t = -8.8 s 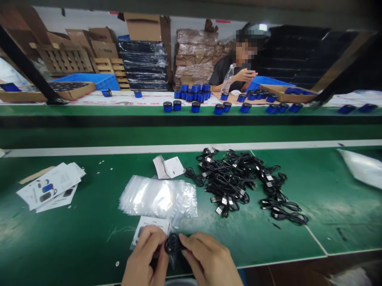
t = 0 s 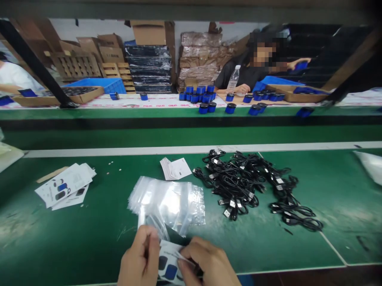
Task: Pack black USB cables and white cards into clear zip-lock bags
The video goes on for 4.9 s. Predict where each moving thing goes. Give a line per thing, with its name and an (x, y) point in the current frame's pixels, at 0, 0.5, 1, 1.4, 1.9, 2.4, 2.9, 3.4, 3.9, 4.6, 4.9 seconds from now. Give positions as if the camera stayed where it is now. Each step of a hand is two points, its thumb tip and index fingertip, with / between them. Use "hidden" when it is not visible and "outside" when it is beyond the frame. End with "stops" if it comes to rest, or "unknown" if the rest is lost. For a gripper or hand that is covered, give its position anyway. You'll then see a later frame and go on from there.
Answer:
clear zip-lock bag: (152, 225) (151, 227) (160, 226) (164, 229) (165, 230) (163, 230) (165, 233) (165, 246) (157, 245) (150, 242) (154, 241)
white printed card: (171, 261) (179, 258) (187, 256) (193, 259) (198, 250) (192, 252) (181, 245) (168, 248) (152, 245) (145, 245) (149, 240)
coiled black USB cable: (202, 177) (202, 177) (202, 177) (202, 177) (202, 177) (202, 177) (202, 177) (202, 177) (202, 177) (194, 169) (190, 234)
left hand: (155, 231)/(155, 246) (155, 229)/(157, 244) (172, 239)/(174, 252) (177, 243)/(180, 249) (181, 248)/(185, 253) (178, 245)/(181, 252) (178, 251)/(182, 262) unknown

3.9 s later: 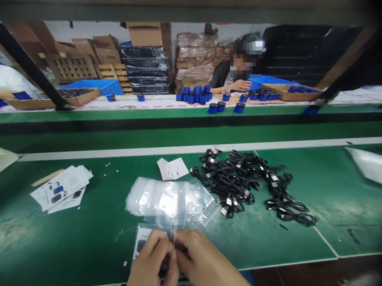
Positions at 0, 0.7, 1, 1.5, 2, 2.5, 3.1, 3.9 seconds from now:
white printed card: (149, 245) (143, 245) (147, 240) (150, 243) (149, 246) (148, 246) (148, 244) (156, 234)
coiled black USB cable: (199, 176) (191, 168) (187, 233) (190, 242) (187, 242) (193, 248) (186, 255) (190, 258)
right hand: (178, 250)/(175, 266) (185, 171)/(184, 164) (182, 236)/(190, 228) (186, 239)/(195, 245) (198, 250)/(185, 235) (187, 252)/(189, 262) (185, 254)/(175, 258) (187, 257)/(176, 251)

